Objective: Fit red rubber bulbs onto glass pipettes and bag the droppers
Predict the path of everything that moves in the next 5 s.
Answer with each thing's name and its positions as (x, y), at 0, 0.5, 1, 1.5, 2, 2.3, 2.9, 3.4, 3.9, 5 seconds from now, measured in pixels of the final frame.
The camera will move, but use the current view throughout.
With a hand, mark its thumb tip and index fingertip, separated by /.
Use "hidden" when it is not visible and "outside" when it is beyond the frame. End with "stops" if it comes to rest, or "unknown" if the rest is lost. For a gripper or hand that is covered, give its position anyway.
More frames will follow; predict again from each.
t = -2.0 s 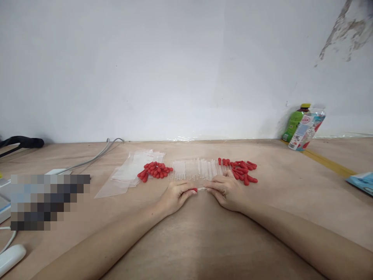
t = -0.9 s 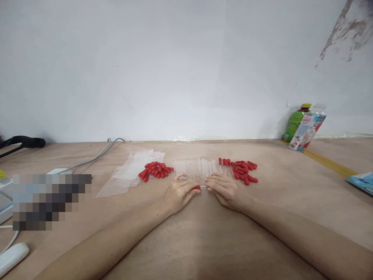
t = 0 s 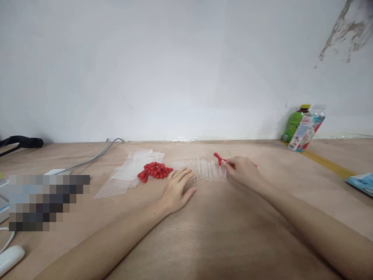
red rubber bulb: (217, 156) (229, 161) (228, 164) hidden hidden hidden hidden hidden hidden hidden
red rubber bulb: (170, 170) (170, 170) (170, 170) (170, 170) (170, 170) (172, 172) (178, 176) (183, 180) (191, 181) (194, 190)
clear glass pipette: hidden hidden hidden hidden hidden (219, 170) (207, 181) (208, 183) (206, 180) (206, 186)
left hand: (194, 188)/(196, 174) (193, 188)/(196, 181) (193, 189)/(196, 182) (193, 188)/(195, 184) (193, 188)/(194, 185) (184, 178)/(185, 174) (172, 168)/(173, 168) (187, 183)/(187, 183) (191, 184)/(195, 181) (196, 189)/(199, 191)
right hand: (225, 163)/(225, 169) (229, 163)/(231, 162) (230, 168)/(227, 167) (226, 170)/(230, 173) (223, 166)/(229, 171) (219, 171)/(218, 172) (217, 184)/(213, 184) (217, 185)/(217, 187) (214, 183)/(206, 180) (211, 186)/(204, 187)

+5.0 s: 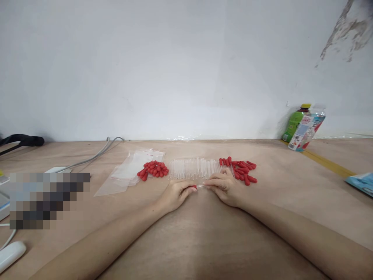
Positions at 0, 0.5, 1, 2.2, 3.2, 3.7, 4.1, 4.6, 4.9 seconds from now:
red rubber bulb: (193, 188) (192, 189) (191, 190) (223, 159) stops
clear glass pipette: (205, 185) (205, 187) (204, 189) (228, 167) hidden hidden hidden hidden hidden
clear glass pipette: hidden hidden hidden hidden hidden hidden (228, 163) (207, 188) (205, 191)
left hand: (195, 187)/(198, 190) (197, 191)/(196, 191) (198, 193)/(199, 190) (193, 190)/(198, 185) (193, 190)/(197, 188) (193, 191)/(197, 187) (193, 191)/(197, 187) (168, 167)/(168, 165) (164, 165)/(165, 166)
right hand: (210, 185)/(203, 186) (208, 187)/(204, 189) (207, 189)/(205, 193) (225, 162)/(231, 168) (229, 172)/(230, 176) (221, 164)/(229, 174) (227, 162)/(235, 169) (217, 188)/(218, 191) (215, 192)/(216, 193)

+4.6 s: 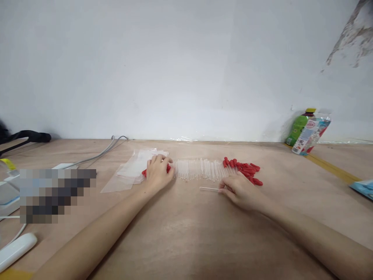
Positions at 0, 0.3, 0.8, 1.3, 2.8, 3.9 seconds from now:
red rubber bulb: hidden hidden (171, 160) (192, 181) (196, 186) (196, 189)
left hand: (173, 166)/(172, 164) (169, 164)/(169, 166) (174, 162)/(176, 159) (195, 184)/(192, 179) (197, 187)/(200, 188) (201, 192)/(205, 188)
right hand: (221, 189)/(222, 192) (219, 193)/(220, 194) (213, 193)/(210, 196) (216, 185)/(214, 186) (211, 185)/(206, 185) (210, 190)/(205, 191)

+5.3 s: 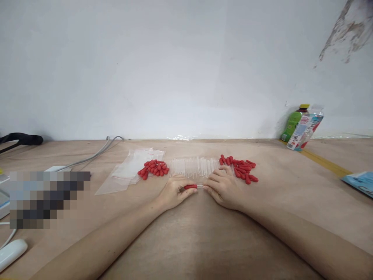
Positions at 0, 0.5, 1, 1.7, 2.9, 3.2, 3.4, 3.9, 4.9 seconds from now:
red rubber bulb: (191, 187) (228, 149) (229, 157) stops
clear glass pipette: (205, 186) (237, 156) hidden hidden hidden hidden hidden hidden hidden
red rubber bulb: hidden hidden hidden (239, 162) (228, 165) (223, 168) (220, 170) (211, 175) (207, 181)
clear glass pipette: hidden hidden hidden hidden hidden (200, 163) (195, 164) (197, 177) (196, 182)
left hand: (196, 190)/(197, 187) (190, 187)/(192, 184) (190, 187)/(192, 187) (191, 187)/(192, 186) (200, 162)/(193, 160) (198, 158)/(195, 161) (190, 167)/(191, 168) (187, 181)/(194, 177) (186, 184)/(197, 180)
right hand: (206, 187)/(207, 188) (235, 155)/(234, 156) (231, 164)/(234, 170) (234, 162)/(234, 161) (224, 168)/(226, 167) (229, 165)/(224, 160) (223, 169)/(223, 169) (214, 177)/(208, 177) (208, 183)/(203, 183)

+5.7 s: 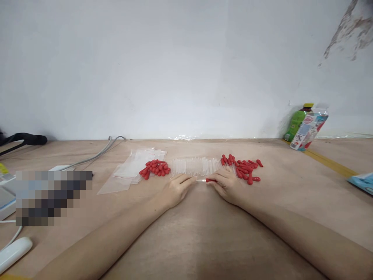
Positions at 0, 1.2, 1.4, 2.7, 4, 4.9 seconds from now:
red rubber bulb: (210, 180) (208, 187) (209, 186) (225, 153) hidden hidden
clear glass pipette: (198, 180) (197, 187) (197, 186) (214, 167) hidden hidden
red rubber bulb: (259, 163) (259, 163) (259, 163) (259, 163) hidden (211, 184)
left hand: (190, 184)/(199, 179) (195, 189)/(199, 186) (195, 189)/(199, 186) (197, 189)/(197, 175) (193, 183)/(194, 181) (206, 164)/(198, 163)
right hand: (210, 181)/(207, 181) (205, 189)/(201, 187) (205, 188)/(201, 187) (221, 153)/(221, 148) unknown

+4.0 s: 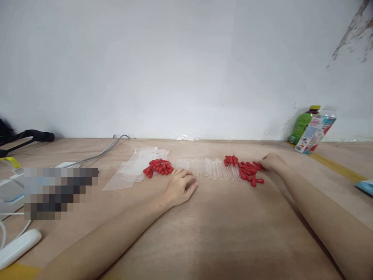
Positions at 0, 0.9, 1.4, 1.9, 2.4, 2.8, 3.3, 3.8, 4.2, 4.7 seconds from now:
clear glass pipette: hidden hidden (209, 165) (200, 180) (202, 182) (203, 184) stops
left hand: (196, 183)/(197, 181) (209, 164)/(201, 163) (208, 162)/(203, 163) (191, 182)/(199, 177) (194, 184)/(202, 180) (194, 186)/(206, 181) (196, 188)/(206, 184) (198, 187)/(202, 184) (200, 190)/(204, 187) (202, 191)/(205, 184)

